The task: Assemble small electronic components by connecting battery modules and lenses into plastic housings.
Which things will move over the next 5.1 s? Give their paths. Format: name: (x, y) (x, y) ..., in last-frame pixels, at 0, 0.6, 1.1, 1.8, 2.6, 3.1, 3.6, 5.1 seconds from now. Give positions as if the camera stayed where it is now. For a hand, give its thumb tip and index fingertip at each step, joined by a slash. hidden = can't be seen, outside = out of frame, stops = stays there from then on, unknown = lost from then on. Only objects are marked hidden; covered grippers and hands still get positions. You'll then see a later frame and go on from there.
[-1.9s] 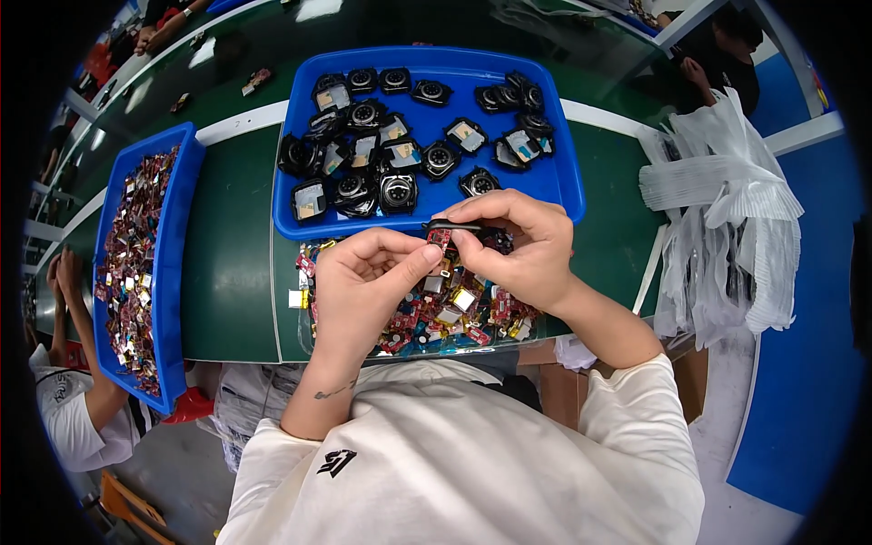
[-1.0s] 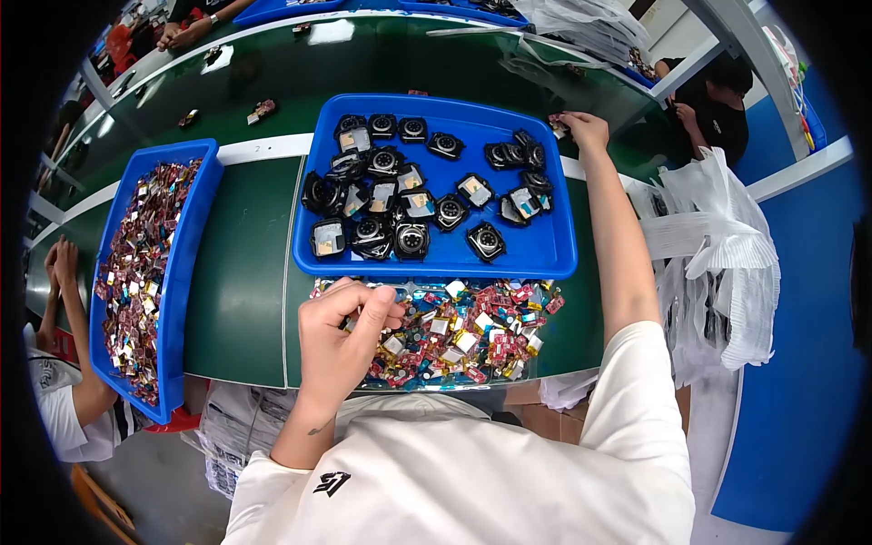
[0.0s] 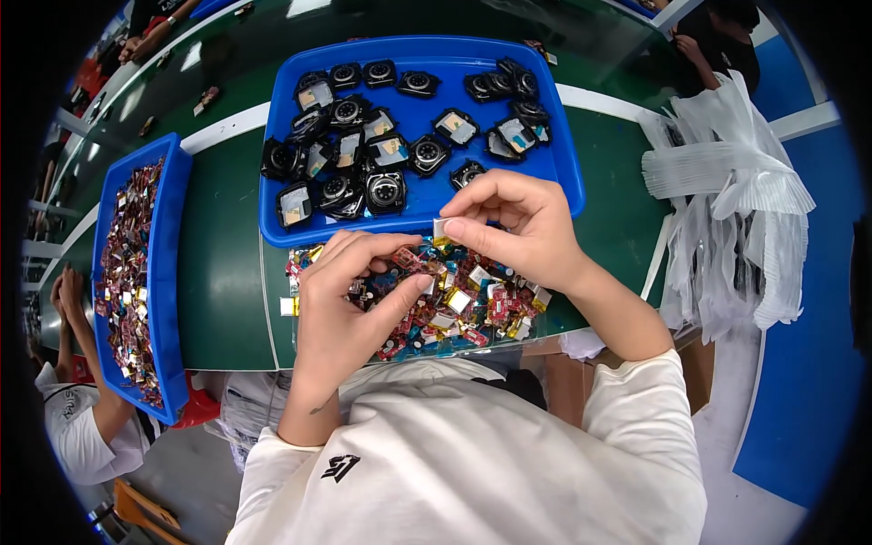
red circuit board with battery: (444, 232) (424, 258) (429, 253) (430, 255) (417, 262) (431, 280) (440, 294) (375, 271)
left hand: (417, 269)/(414, 244) (427, 279)/(414, 261) (423, 273)/(413, 249) (416, 268)/(401, 257) (410, 276)/(402, 258) (421, 280)/(419, 271) (437, 290)/(439, 288) (396, 267)/(395, 261)
right hand: (451, 230)/(447, 216) (445, 263)/(428, 213) (442, 258)/(415, 224) (445, 259)/(438, 235) (435, 265)/(427, 247) (443, 288)/(450, 283) (456, 309)/(458, 297) (471, 209)/(464, 194)

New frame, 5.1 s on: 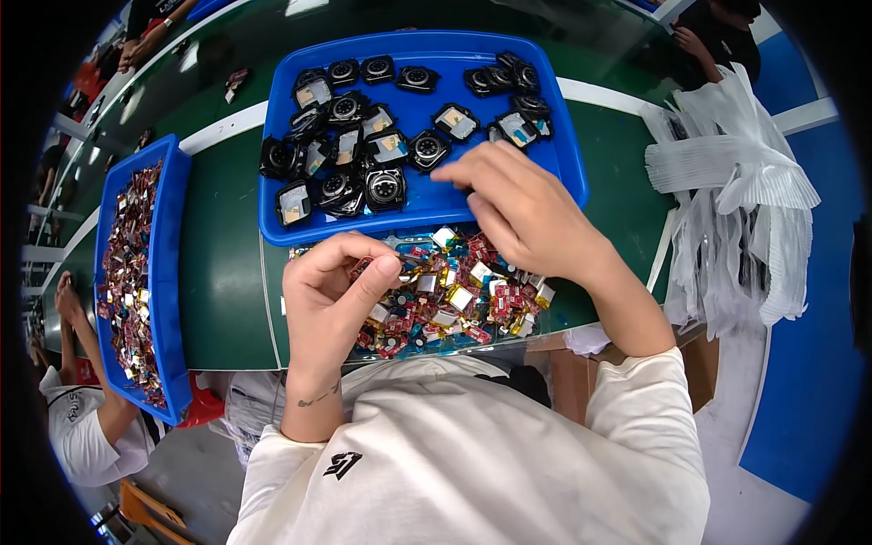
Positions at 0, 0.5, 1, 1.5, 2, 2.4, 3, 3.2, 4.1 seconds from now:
red circuit board with battery: (375, 268) (381, 275) (383, 276) (402, 259) (414, 258) (410, 248) (408, 252) (409, 252) (448, 236)
black watch housing: hidden (507, 187) (527, 180) (467, 233) (463, 237) (452, 232) (454, 235) (455, 235) (474, 224)
left hand: (396, 264)/(395, 258) (416, 269)/(413, 264) (421, 272)/(418, 267) (442, 246)/(436, 242) (443, 243)/(440, 238) (433, 236)/(428, 230) (430, 236)/(425, 233) (430, 235)/(427, 228) (436, 242)/(436, 236)
right hand: (472, 204)/(465, 189) (471, 199)/(481, 180) (502, 185)/(521, 170) (457, 225)/(435, 188) (459, 243)/(433, 202) (447, 246)/(423, 206) (452, 241)/(423, 209) (454, 234)/(427, 205) (462, 226)/(444, 203)

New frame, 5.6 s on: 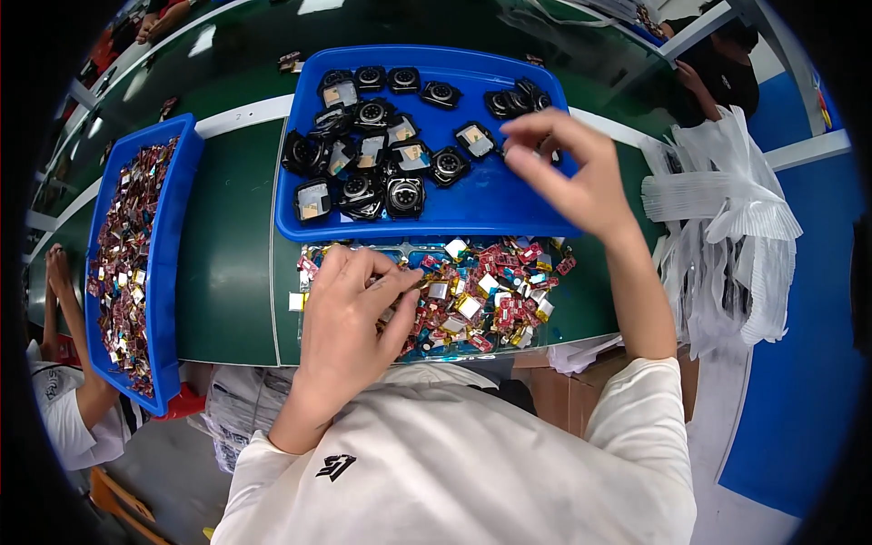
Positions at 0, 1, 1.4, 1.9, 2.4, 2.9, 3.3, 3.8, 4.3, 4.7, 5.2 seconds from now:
red circuit board with battery: hidden hidden hidden hidden hidden hidden hidden (418, 260) (440, 281) (432, 285) (405, 280)
left hand: (423, 305)/(417, 280) (455, 264)/(444, 221) (452, 267)/(449, 228) (445, 253)/(446, 242) (429, 273)/(431, 252) (433, 289)/(438, 271) (402, 260)/(412, 255) (401, 260)/(393, 247) (432, 295)/(423, 288) (431, 298)/(420, 283) (434, 287)/(422, 272)
right hand: (514, 156)/(511, 136) (479, 266)/(477, 259) (485, 245)/(486, 235) (488, 250)/(493, 208) unknown

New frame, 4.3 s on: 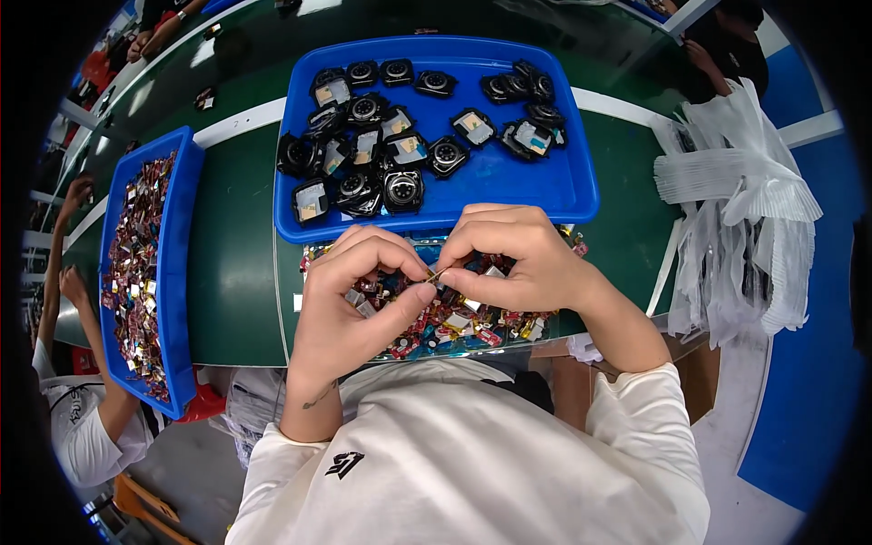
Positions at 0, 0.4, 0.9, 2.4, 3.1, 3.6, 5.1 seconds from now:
red circuit board with battery: (435, 275) (426, 280) (398, 277) (372, 274) (341, 273) (310, 96) outside
black watch housing: (395, 121) (395, 121) (395, 121) (395, 121) (424, 140) (447, 24) outside
left hand: (427, 289)/(416, 283) (427, 293)/(413, 278) (429, 282)/(416, 267) (395, 274)/(393, 270) (364, 268)/(367, 265) (375, 75)/(370, 73) (415, 7)/outside
right hand: (451, 277)/(449, 268) (449, 282)/(445, 271) (453, 255)/(448, 244) (464, 241)/(465, 240) (420, 131)/(434, 116) (451, 0)/outside outside

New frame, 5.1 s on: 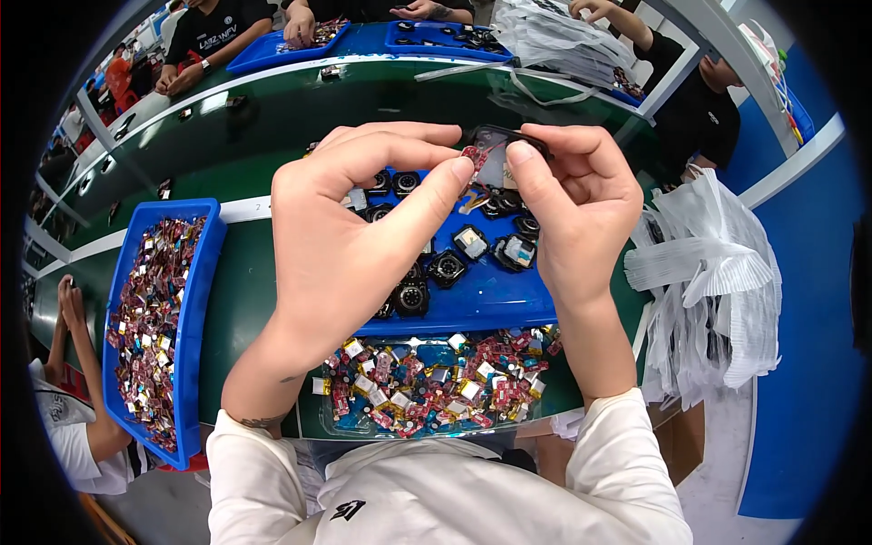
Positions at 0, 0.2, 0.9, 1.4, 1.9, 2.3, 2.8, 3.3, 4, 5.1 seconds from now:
red circuit board with battery: (474, 159) (474, 159) (483, 172) (480, 132) (464, 143) hidden hidden hidden hidden hidden
black watch housing: (501, 154) (508, 152) (511, 171) (482, 121) (466, 137) hidden hidden hidden hidden hidden
red circuit board with battery: hidden hidden hidden hidden hidden hidden (425, 300) (481, 228) (443, 205) (442, 210)
left hand: (451, 173)/(446, 159) (452, 183)/(444, 170) (478, 184)/(463, 175) (378, 103)/(363, 122) (330, 59)/(336, 130) (387, 79)/(381, 152) (446, 204)/(427, 209) (475, 235)/(462, 218) (478, 226)/(469, 200) (483, 229)/(471, 222)
right hand: (515, 150)/(528, 128) (520, 143)/(527, 114) (501, 175)/(508, 146) (494, 122)/(492, 102) (465, 134)/(470, 124) (420, 337)/(399, 317) (444, 299)/(445, 283) (493, 233)/(498, 216) (507, 204)/(499, 186) (472, 293)/(478, 274)

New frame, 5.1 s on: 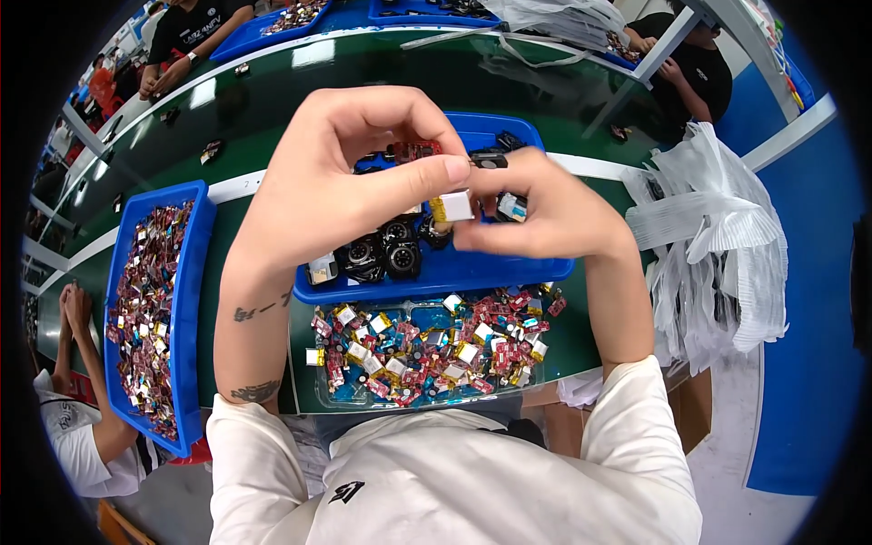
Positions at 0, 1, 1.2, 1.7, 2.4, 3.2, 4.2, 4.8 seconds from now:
red circuit board with battery: (420, 154) (389, 125) (386, 127) (390, 141) (395, 155) (396, 155) (459, 135) (472, 121)
black watch housing: (435, 232) (440, 238) (445, 224) (443, 189) (450, 164) (446, 171) (480, 134) (481, 116)
left hand: (464, 170)/(452, 165) (438, 122)/(438, 120) (437, 124)/(436, 126) unknown
right hand: (462, 247)/(467, 227) (452, 252)/(451, 225) (451, 236)/(451, 216) (454, 186)/(448, 175) (445, 172)/(427, 144) (447, 164)/(432, 117) (480, 129)/(472, 108) (491, 114)/(487, 101)

